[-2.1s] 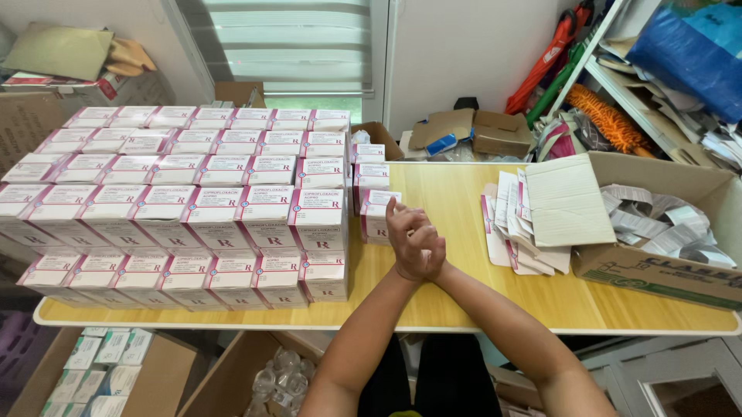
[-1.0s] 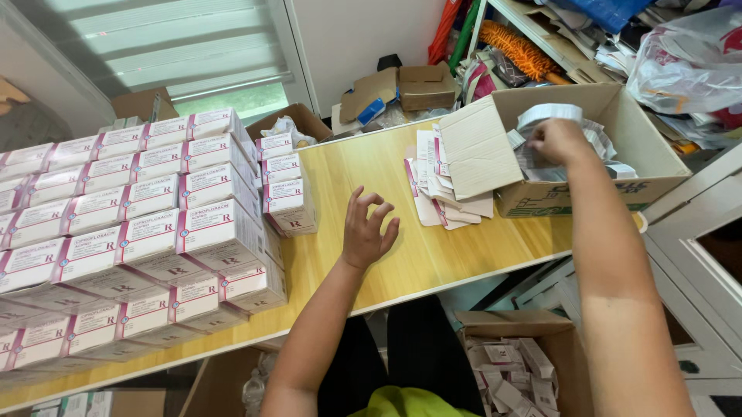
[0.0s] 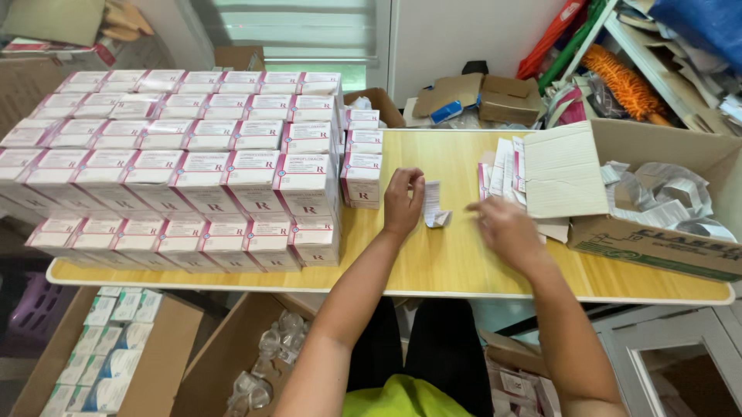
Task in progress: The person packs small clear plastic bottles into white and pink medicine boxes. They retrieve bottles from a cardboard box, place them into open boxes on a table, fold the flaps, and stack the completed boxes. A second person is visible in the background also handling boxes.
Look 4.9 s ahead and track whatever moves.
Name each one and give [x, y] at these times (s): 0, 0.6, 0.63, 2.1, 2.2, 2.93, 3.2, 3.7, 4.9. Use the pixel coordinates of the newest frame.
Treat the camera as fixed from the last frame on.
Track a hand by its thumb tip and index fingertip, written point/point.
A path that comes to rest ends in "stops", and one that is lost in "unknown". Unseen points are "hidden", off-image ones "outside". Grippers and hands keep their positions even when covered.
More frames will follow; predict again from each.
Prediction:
white and pink medicine carton: hidden hidden hidden [441, 126] [455, 170] [417, 175] [408, 178] [411, 175] [426, 191]
cardboard box with green print: [649, 203] [671, 197] [673, 195] [553, 202] stops
left hand: [422, 175]/[421, 172] [447, 201]/[439, 187] [449, 205]/[440, 189] [433, 180]/[422, 153] [425, 173]/[414, 146] [388, 223]/[389, 207] [394, 237]/[391, 217] [399, 246]/[394, 227] [427, 198]/[409, 165]
right hand: [470, 218]/[464, 208] [617, 177]/[657, 152] [627, 179]/[668, 156] [460, 169]/[449, 146] [440, 186]/[430, 168] [440, 172]/[439, 177] [439, 174]/[433, 180] [440, 169]/[436, 178] [446, 183]/[446, 167]

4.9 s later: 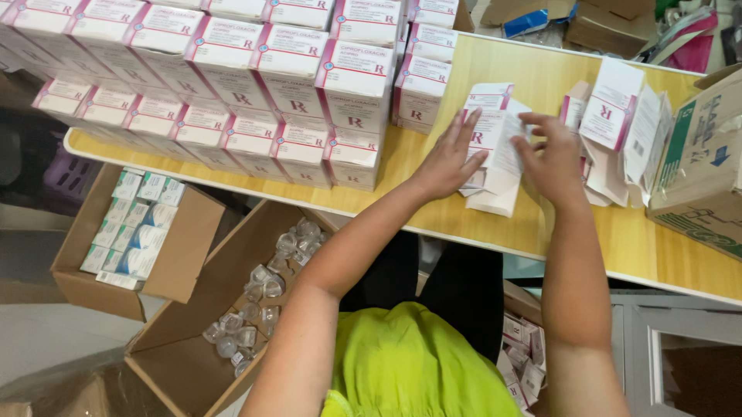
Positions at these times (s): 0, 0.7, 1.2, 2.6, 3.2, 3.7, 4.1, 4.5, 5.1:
white and pink medicine carton: [492, 145] [529, 86] stops
small clear plastic bottle: hidden hidden hidden hidden [229, 269] [239, 273] [246, 277] [252, 280] [298, 281]
curled white paper leaflet: hidden hidden hidden hidden hidden [247, 261] [256, 267] [262, 271] [312, 272]
left hand: [487, 153]/[477, 107] [285, 188]/[252, 145] [224, 267]/[217, 250] [259, 252]/[252, 243] [250, 255]/[256, 251] [237, 247]/[233, 242] [237, 250]/[222, 249] [295, 259]/[285, 239] [305, 273]/[329, 260]
right hand: [516, 140]/[523, 120] [308, 152]/[300, 124] [234, 262]/[219, 247] [262, 268]/[258, 254] [259, 287]/[240, 249] [265, 264]/[262, 249] [272, 269]/[270, 256] [277, 273]/[276, 259] [320, 272]/[325, 257]

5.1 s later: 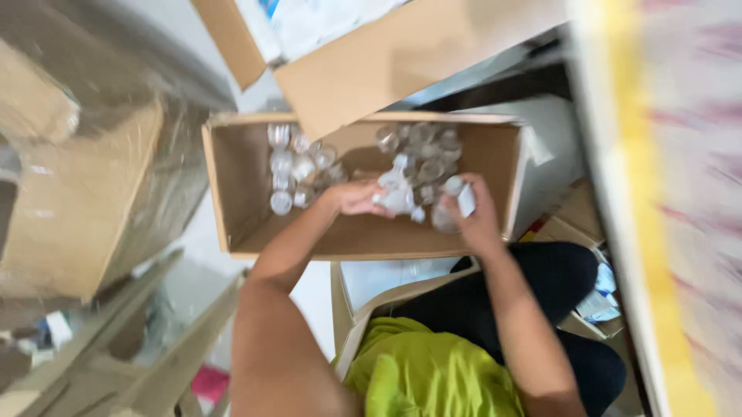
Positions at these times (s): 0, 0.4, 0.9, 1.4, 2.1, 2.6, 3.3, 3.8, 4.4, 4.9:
small clear plastic bottle: [449, 206] outside outside outside outside outside outside outside outside outside
small clear plastic bottle: [394, 188] [556, 275] outside outside outside outside outside stops
small clear plastic bottle: [405, 206] [581, 303] outside outside outside outside outside outside stops
curled white paper leaflet: [466, 200] outside outside outside outside outside outside outside outside outside
left hand: [388, 188]/[406, 182] [520, 265]/[564, 262] outside outside outside outside outside outside outside outside
right hand: [444, 200]/[456, 184] outside outside outside outside outside outside outside outside outside

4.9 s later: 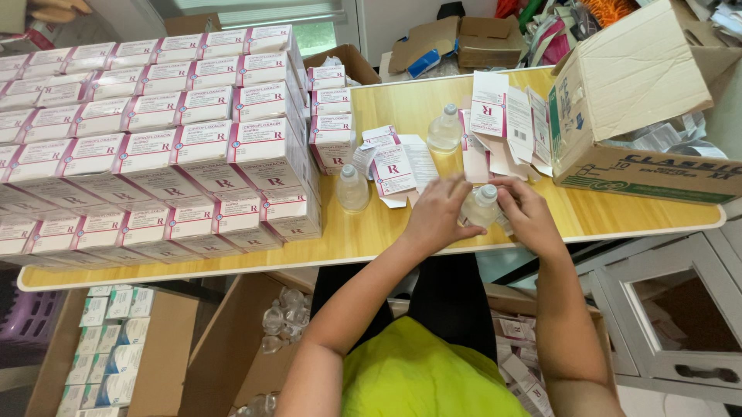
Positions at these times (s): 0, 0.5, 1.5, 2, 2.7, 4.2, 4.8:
white and pink medicine carton: [400, 166] [400, 166] [415, 183] [422, 188] [426, 206] [406, 202] [412, 164]
small clear plastic bottle: [480, 206] [485, 189] [476, 183] stops
curled white paper leaflet: [503, 220] [488, 209] [458, 186] [454, 180] stops
left hand: [484, 231]/[470, 180] [477, 214]/[465, 169] [400, 193]/[404, 168] [396, 200]/[409, 182] [436, 226]/[412, 193] [427, 227]/[418, 234] [442, 273]/[433, 239]
right hand: [500, 192]/[492, 184] [475, 214]/[510, 173] [458, 204]/[503, 161] [480, 203]/[510, 172] [438, 222]/[439, 203] [452, 221]/[454, 207] [444, 222]/[463, 174]

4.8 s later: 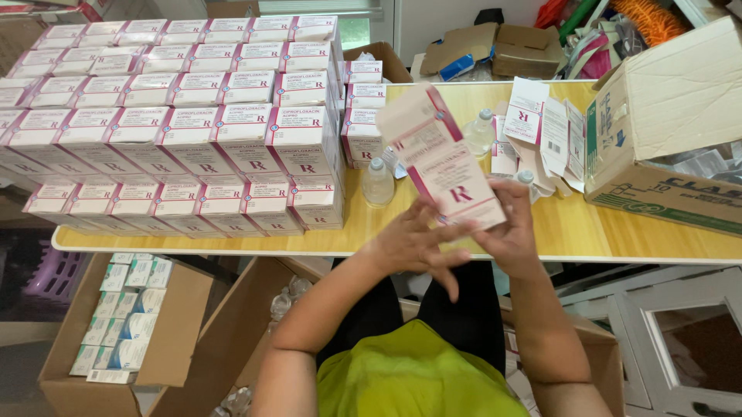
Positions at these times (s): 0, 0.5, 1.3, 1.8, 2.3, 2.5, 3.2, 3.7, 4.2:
white and pink medicine carton: [446, 168] [428, 198] [454, 213] [448, 212] [451, 221] [454, 219] [458, 226] [460, 223] [465, 236]
small clear plastic bottle: [523, 183] [523, 183] [523, 183] [506, 194] [517, 194] [489, 211] [452, 227] [452, 225] hidden
curled white paper leaflet: [489, 188] [489, 188] [489, 188] [485, 190] [490, 198] [478, 199] hidden hidden hidden
left hand: [466, 281]/[464, 245] [438, 210]/[399, 168] [461, 246]/[431, 182] [456, 241]/[427, 183] [451, 251]/[434, 190] [448, 249]/[439, 188] [436, 249]/[445, 192] [439, 251]/[450, 196] [444, 259]/[462, 206]
right hand: [471, 230]/[495, 182] [433, 232]/[450, 217] [487, 212]/[543, 176] [475, 202]/[521, 168] [496, 210]/[529, 177] [493, 239]/[507, 206] [482, 247]/[458, 227] [480, 251]/[468, 225] [494, 256]/[464, 222]

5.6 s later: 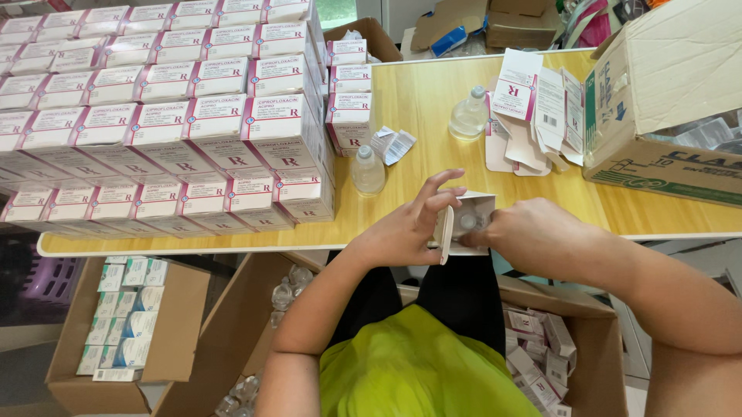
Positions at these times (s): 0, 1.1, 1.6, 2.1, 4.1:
white and pink medicine carton: [467, 225] [459, 224] [462, 185] [453, 190] hidden
small clear plastic bottle: [467, 220] hidden [460, 194] hidden hidden
left hand: [443, 254]/[463, 193] [452, 255]/[458, 188] [442, 210]/[405, 155] [442, 215]/[442, 185] [273, 192]/[243, 180]
right hand: [515, 244]/[463, 244] [460, 245]/[461, 230] [506, 171]/[509, 152] [490, 155]/[485, 137] unknown

